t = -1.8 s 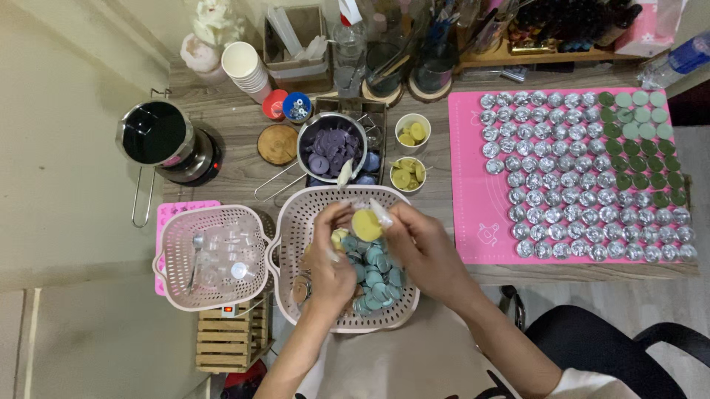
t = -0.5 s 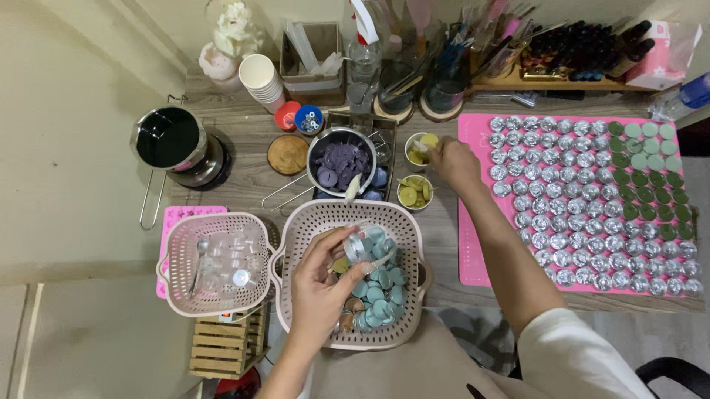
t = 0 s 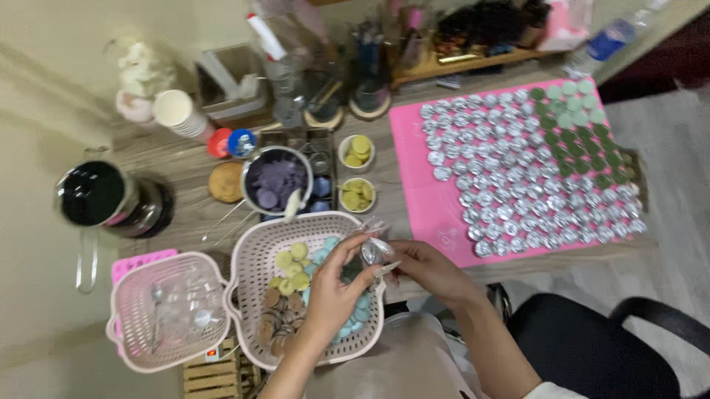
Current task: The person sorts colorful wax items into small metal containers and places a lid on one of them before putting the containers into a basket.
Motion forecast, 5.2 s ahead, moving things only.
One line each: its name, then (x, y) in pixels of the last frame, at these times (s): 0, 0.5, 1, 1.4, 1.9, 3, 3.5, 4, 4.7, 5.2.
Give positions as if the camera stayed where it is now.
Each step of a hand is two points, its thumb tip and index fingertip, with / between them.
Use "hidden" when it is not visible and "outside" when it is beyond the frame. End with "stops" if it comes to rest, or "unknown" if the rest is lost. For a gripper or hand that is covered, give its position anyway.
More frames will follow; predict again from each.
small metal tealight cup: (374, 252) (436, 196) (435, 189) stops
small metal tealight cup: hidden hidden hidden hidden hidden hidden (284, 255) (242, 278) (226, 280) (246, 278)
yellow wax disc: hidden hidden hidden hidden hidden hidden (291, 251) (258, 271) (247, 267) (266, 268)
left hand: (380, 269)/(368, 234) (417, 268)/(401, 231) (408, 233)/(400, 220) (412, 164)/(409, 175) (426, 153)/(420, 163) (212, 265)/(182, 242) (198, 313)/(182, 293) (237, 291)/(230, 261) (233, 272)/(257, 257) (246, 275)/(263, 265)
right hand: (389, 256)/(378, 265) (433, 200)/(427, 203) (436, 191)/(426, 200) (437, 191)/(431, 198) (436, 196)/(432, 199) (329, 251)/(330, 243) (297, 279)/(301, 261) (271, 262)/(276, 265) (250, 279)/(248, 271) (271, 275)/(280, 280)

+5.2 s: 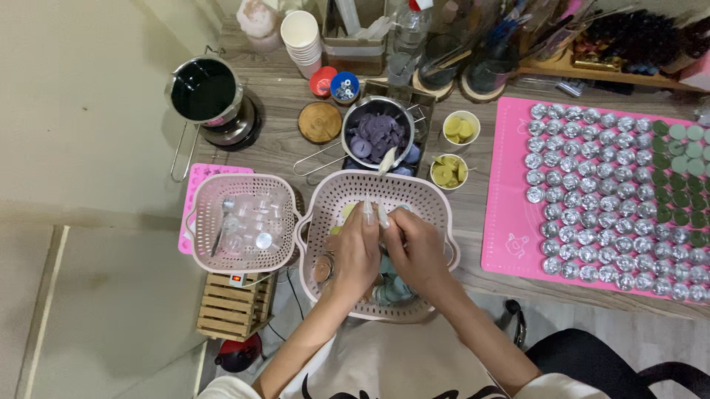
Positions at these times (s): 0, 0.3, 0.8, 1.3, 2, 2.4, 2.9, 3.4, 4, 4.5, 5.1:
small metal tealight cup: (379, 215) (393, 218) (383, 197) (471, 212) (526, 211) (525, 207) (537, 208) stops
small metal tealight cup: hidden hidden hidden hidden hidden hidden hidden hidden (360, 220) (394, 231) (407, 223)
yellow wax disc: (380, 213) (393, 217) (468, 121) hidden hidden hidden hidden hidden hidden hidden hidden
yellow wax disc: hidden hidden hidden hidden hidden hidden hidden hidden (357, 219) (390, 229) (398, 219)
left hand: (371, 212)/(377, 209) (382, 212)/(392, 214) (384, 207)/(374, 189) (471, 229)/(464, 195) (483, 223)/(464, 181) (459, 232)/(443, 197) (353, 237)/(335, 220) (360, 223)/(349, 209) (363, 216)/(357, 212) (379, 218)/(387, 220) (404, 230)/(399, 204)
right hand: (385, 221)/(390, 229) (409, 218)/(407, 231) (470, 121)/(480, 125) (474, 228)/(455, 235) (522, 213)/(507, 217) (514, 212)/(506, 216) (523, 210)/(514, 216) (528, 214)/(523, 217) (432, 230)/(435, 224) (395, 250)/(408, 235) (413, 223)/(413, 226)

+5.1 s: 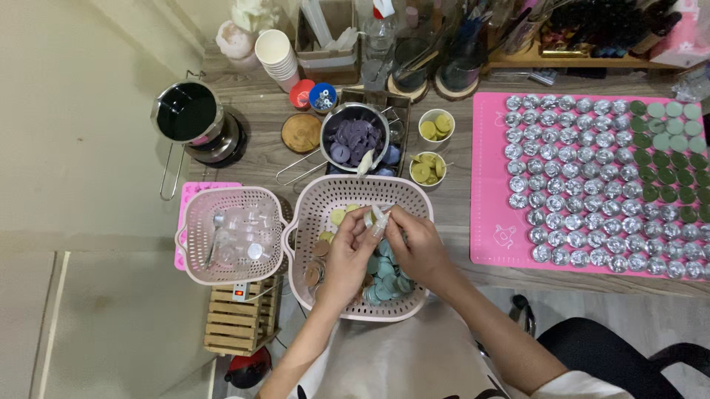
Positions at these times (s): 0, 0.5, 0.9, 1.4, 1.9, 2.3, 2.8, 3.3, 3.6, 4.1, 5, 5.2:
small metal tealight cup: (376, 221) (347, 215) (356, 213) (420, 215) (509, 227) (511, 215) (519, 213) stops
yellow wax disc: (372, 218) (441, 159) (435, 123) hidden hidden hidden hidden hidden hidden hidden hidden hidden
left hand: (379, 228)/(374, 205) (359, 228)/(349, 203) (373, 230)/(355, 198) (421, 231)/(421, 201) (439, 238)/(435, 222) (378, 223)/(374, 217) (341, 237)/(334, 227) (340, 237)/(333, 214) (332, 226)/(331, 210) (342, 247)/(334, 232) (366, 258)/(361, 240) (367, 240)/(366, 226)
right hand: (385, 221)/(386, 223) (453, 158)/(453, 163) (433, 129)/(447, 125) (432, 229)/(412, 229) (506, 237)/(494, 239) (506, 221)/(492, 226) (507, 221)/(497, 222) (510, 234)/(505, 236) (521, 235)/(521, 233) (488, 225)/(495, 212) (382, 236)/(383, 245) (380, 230)/(379, 241)

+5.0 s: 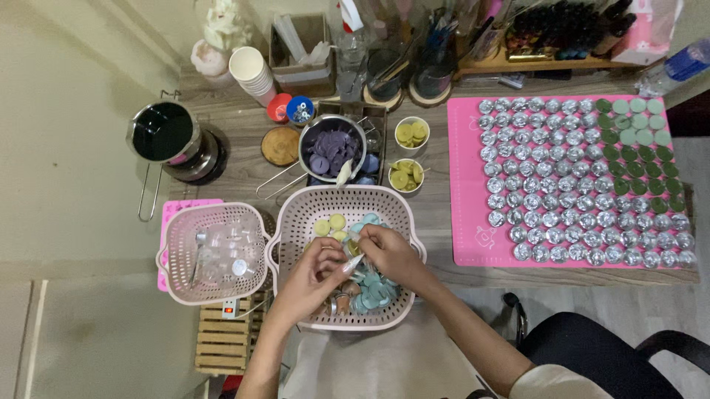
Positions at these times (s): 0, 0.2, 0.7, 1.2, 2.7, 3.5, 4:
small metal tealight cup: (352, 247) (353, 241) (339, 229) (338, 224) (350, 214) (455, 223) (497, 254)
yellow wax disc: (353, 247) (352, 243) (340, 228) (341, 224) (408, 203) hidden hidden
left hand: (346, 266)/(341, 249) (347, 248)/(346, 234) (330, 230)/(349, 232) (333, 226)/(353, 231) (336, 210)/(358, 216) (424, 209)/(419, 220) (395, 89)/(412, 96)
right hand: (362, 243)/(364, 252) (359, 237)/(359, 248) (355, 231)/(356, 234) (355, 234)/(358, 237) (405, 206)/(405, 195) (457, 233)/(448, 249) (496, 263)/(481, 269)

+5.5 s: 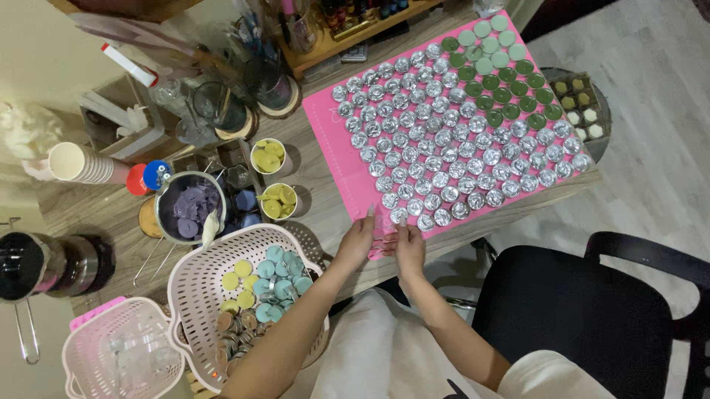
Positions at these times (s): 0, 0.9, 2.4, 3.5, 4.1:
small metal tealight cup: hidden hidden (205, 304) (207, 309) (205, 323)
yellow wax disc: hidden hidden (204, 302) hidden (206, 325)
left hand: (372, 213)/(372, 222) (244, 315)/(236, 292) (197, 311)/(212, 293) (198, 310)/(219, 295) (187, 313)/(223, 290)
right hand: (402, 225)/(395, 227) (363, 226)/(358, 229) (207, 339)/(185, 299) (210, 310)/(207, 304) (200, 324)/(189, 309)

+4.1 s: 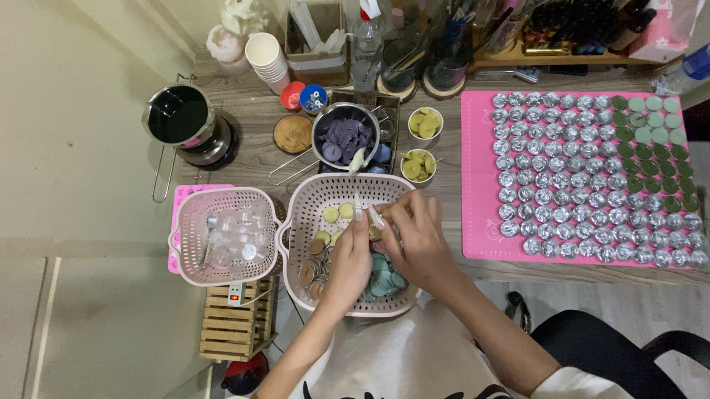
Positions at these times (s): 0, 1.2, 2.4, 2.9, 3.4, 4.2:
small metal tealight cup: (374, 229) (358, 216) (410, 210) (509, 248) (508, 243) (512, 243)
yellow wax disc: (374, 232) (438, 121) hidden hidden hidden hidden
left hand: (361, 214)/(377, 212) (351, 220)/(361, 205) (413, 228)/(381, 167) (470, 249)/(452, 188) (495, 249)/(487, 207) (400, 239)/(384, 205)
right hand: (383, 225)/(382, 208) (448, 115)/(452, 114) (422, 224)/(409, 217) (511, 254)/(497, 255) (506, 250)/(495, 255) (510, 259)/(504, 261)

